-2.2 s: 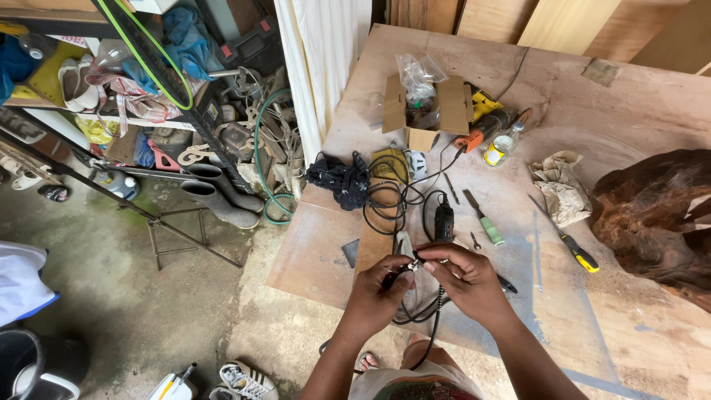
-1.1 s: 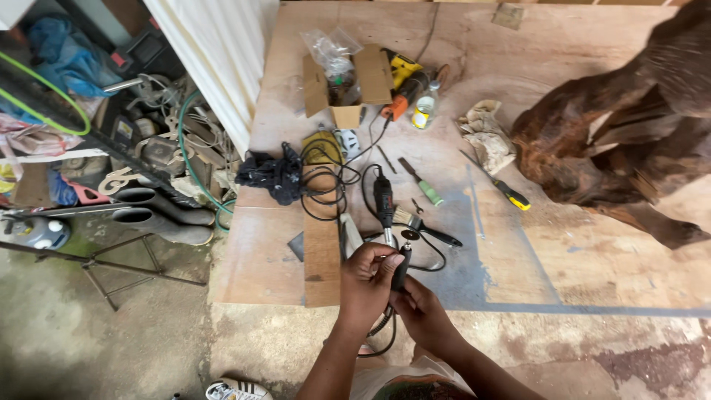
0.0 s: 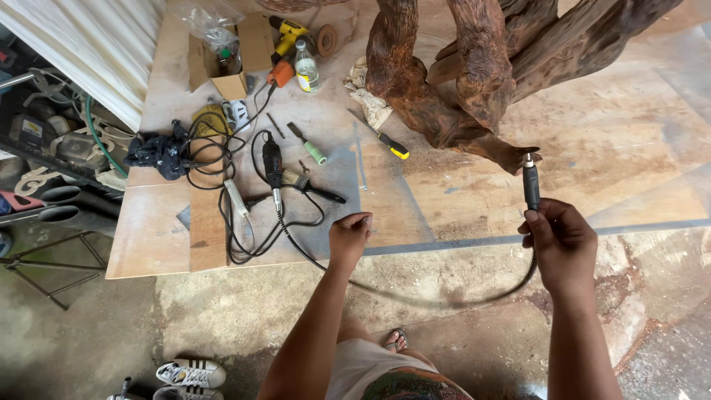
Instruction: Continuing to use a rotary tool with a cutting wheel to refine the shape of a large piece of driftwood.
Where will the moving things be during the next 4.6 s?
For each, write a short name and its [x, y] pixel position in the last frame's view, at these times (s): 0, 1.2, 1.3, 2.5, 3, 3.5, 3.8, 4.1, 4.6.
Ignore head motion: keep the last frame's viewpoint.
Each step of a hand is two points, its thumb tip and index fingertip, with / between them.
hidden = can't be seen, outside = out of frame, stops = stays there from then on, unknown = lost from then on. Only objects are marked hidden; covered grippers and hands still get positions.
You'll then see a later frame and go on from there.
flex-shaft handpiece with cutting wheel: [531, 189] [561, 156] [599, 145] [423, 214] [387, 187] [345, 173] [363, 192] [397, 184] [483, 187]
black rotary tool motor with cord: [272, 162] [272, 162] [272, 162] [272, 162] [272, 162] [272, 162] [283, 166] [276, 164] [320, 185]
left hand: [369, 219]/[371, 216] [429, 267]/[426, 263] [455, 286]/[444, 289] [437, 238]/[436, 245] [356, 232]/[356, 228] [271, 190]/[274, 191] [300, 165]/[278, 171] [289, 165]/[274, 171] [330, 169]/[327, 175]
right hand: [529, 212]/[531, 207] [550, 172]/[550, 157] [589, 160]/[587, 142] [434, 231]/[434, 234] [392, 198]/[394, 207] [350, 185]/[350, 186] [367, 202]/[367, 202] [402, 196]/[400, 190] [485, 194]/[485, 193]

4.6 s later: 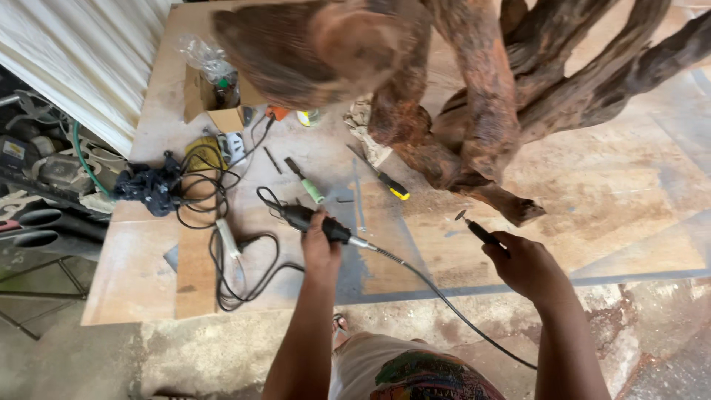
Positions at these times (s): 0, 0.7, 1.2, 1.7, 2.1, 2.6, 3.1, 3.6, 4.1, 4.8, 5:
flex-shaft handpiece with cutting wheel: [484, 236] [487, 262] [465, 251] [465, 240] [526, 224] outside outside [585, 213] [480, 234] [477, 222] [544, 210]
black rotary tool motor with cord: [315, 223] [379, 241] [383, 229] [384, 239] [374, 251] [386, 228] [384, 222] [382, 228] [371, 244] [366, 237] [370, 237]
left hand: [327, 208]/[322, 213] [387, 227]/[369, 249] [351, 233]/[352, 240] [366, 234]/[372, 216] [357, 253]/[361, 237] [496, 319]/[514, 304] [483, 298]/[487, 308] [409, 243]/[416, 233] [365, 232]/[373, 227] [363, 250]/[359, 227] [368, 242]/[363, 225]
right hand: [488, 245]/[486, 241] [497, 274]/[488, 264] [472, 264]/[464, 255] [473, 260]/[466, 253] [523, 261]/[514, 243] outside outside [583, 240]/[568, 235] [490, 258]/[483, 261] [491, 245]/[483, 241] [568, 238]/[555, 218]

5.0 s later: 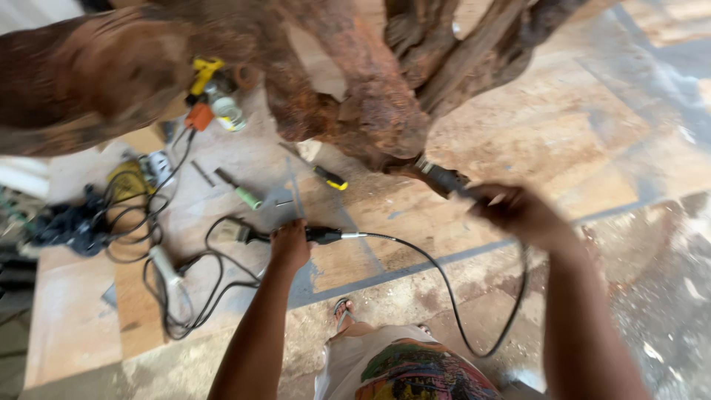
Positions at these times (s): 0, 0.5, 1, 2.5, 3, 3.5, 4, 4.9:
flex-shaft handpiece with cutting wheel: [450, 182] [646, 81] [486, 160] [494, 104] [478, 133] [465, 153] [433, 183] [406, 204]
black rotary tool motor with cord: [313, 234] [312, 233] [308, 230] [327, 228] [330, 236] stops
left hand: [312, 241]/[305, 224] [312, 244]/[302, 228] [300, 237]/[296, 224] [322, 238]/[313, 227] [312, 238]/[314, 233] [310, 242]/[314, 239] stops
right hand: [475, 206]/[462, 188] [606, 100]/[595, 91] [482, 171]/[485, 162] [506, 122]/[503, 107] [494, 146]/[482, 140] [478, 165]/[466, 157] [444, 191]/[432, 182] [420, 209]/[404, 200]

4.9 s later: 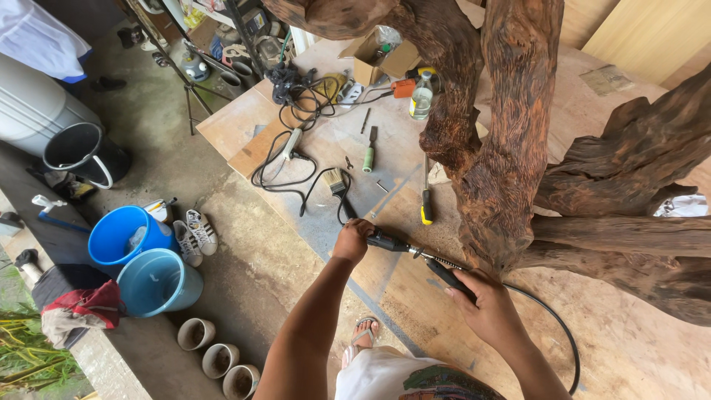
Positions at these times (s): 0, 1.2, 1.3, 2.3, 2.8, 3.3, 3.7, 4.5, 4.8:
flex-shaft handpiece with cutting wheel: [446, 276] [429, 270] [431, 268] [646, 273] outside [707, 278] [680, 268] [664, 265] [659, 265]
black rotary tool motor with cord: [382, 240] [380, 241] [381, 242] [391, 232] [409, 211] stops
left hand: [366, 229]/[373, 231] [363, 239]/[375, 232] [362, 239]/[374, 234] [387, 240]/[384, 219] [412, 253]/[407, 236] [517, 295]/[494, 270] [503, 290]/[490, 272] [500, 290]/[488, 272] [497, 288]/[489, 272]
right hand: [449, 291]/[448, 272] [431, 282]/[431, 263] [433, 280]/[434, 263] [641, 288]/[637, 276] outside [701, 283]/[710, 268] [674, 274]/[686, 261] [658, 270]/[672, 254] [654, 271]/[666, 255]

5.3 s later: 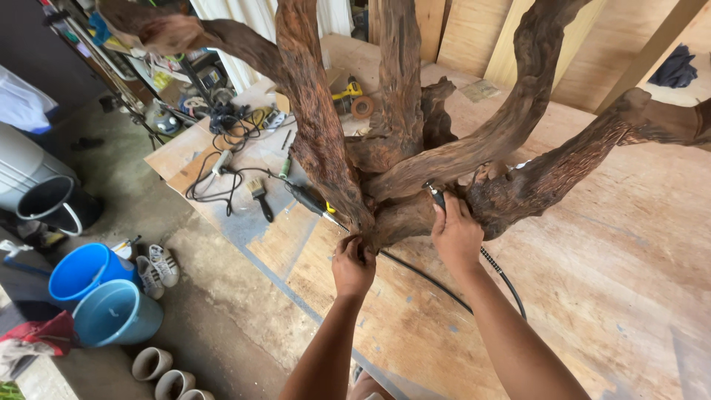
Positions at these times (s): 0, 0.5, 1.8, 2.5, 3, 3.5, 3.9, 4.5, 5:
flex-shaft handpiece with cutting wheel: [438, 199] [434, 198] [443, 198] [443, 203] [435, 210] [432, 207] [437, 206] [428, 219] [439, 240]
left hand: [367, 249]/[360, 238] [363, 251]/[359, 238] [356, 239]/[355, 235] [360, 244]/[359, 239] [365, 249]/[360, 242] [367, 251]/[360, 240] [369, 254]/[360, 239] [365, 239]/[361, 244] [318, 257]/[323, 256]
right hand: [435, 205]/[444, 194] [432, 207]/[438, 195] [441, 206]/[447, 194] [442, 210]/[446, 199] [433, 216]/[439, 206] [434, 213]/[438, 204] [437, 213]/[441, 202] [428, 226]/[432, 214] [437, 243]/[443, 232]

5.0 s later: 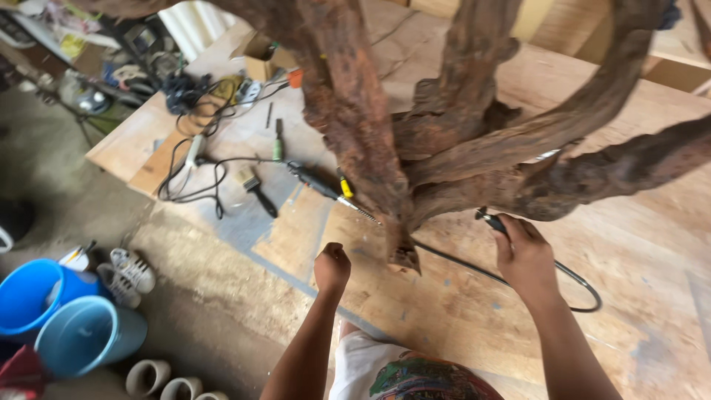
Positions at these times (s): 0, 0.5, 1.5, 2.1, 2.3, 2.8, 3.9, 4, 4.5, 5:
flex-shaft handpiece with cutting wheel: [497, 226] [489, 243] [379, 237] [412, 260] [424, 262] [457, 269] [479, 298] [473, 292] [476, 337] [465, 326]
black rotary tool motor with cord: [314, 182] [314, 182] [326, 189] [300, 197] [307, 196] stops
left hand: [338, 250]/[341, 247] [311, 212]/[319, 221] [314, 192]/[325, 179] [328, 241]/[333, 217] [322, 235]/[323, 205] [350, 251]/[354, 239] [481, 291]/[493, 294] [471, 285]/[489, 289] [461, 338]/[485, 339] [450, 330]/[475, 326]
right hand: [496, 230]/[498, 216] [488, 252]/[488, 237] [375, 238]/[380, 228] [401, 259]/[414, 248] [413, 261]/[415, 264] [443, 268]/[439, 282] [463, 319]/[479, 314] [474, 329]/[483, 322] [487, 368]/[516, 330] [476, 362]/[508, 329]

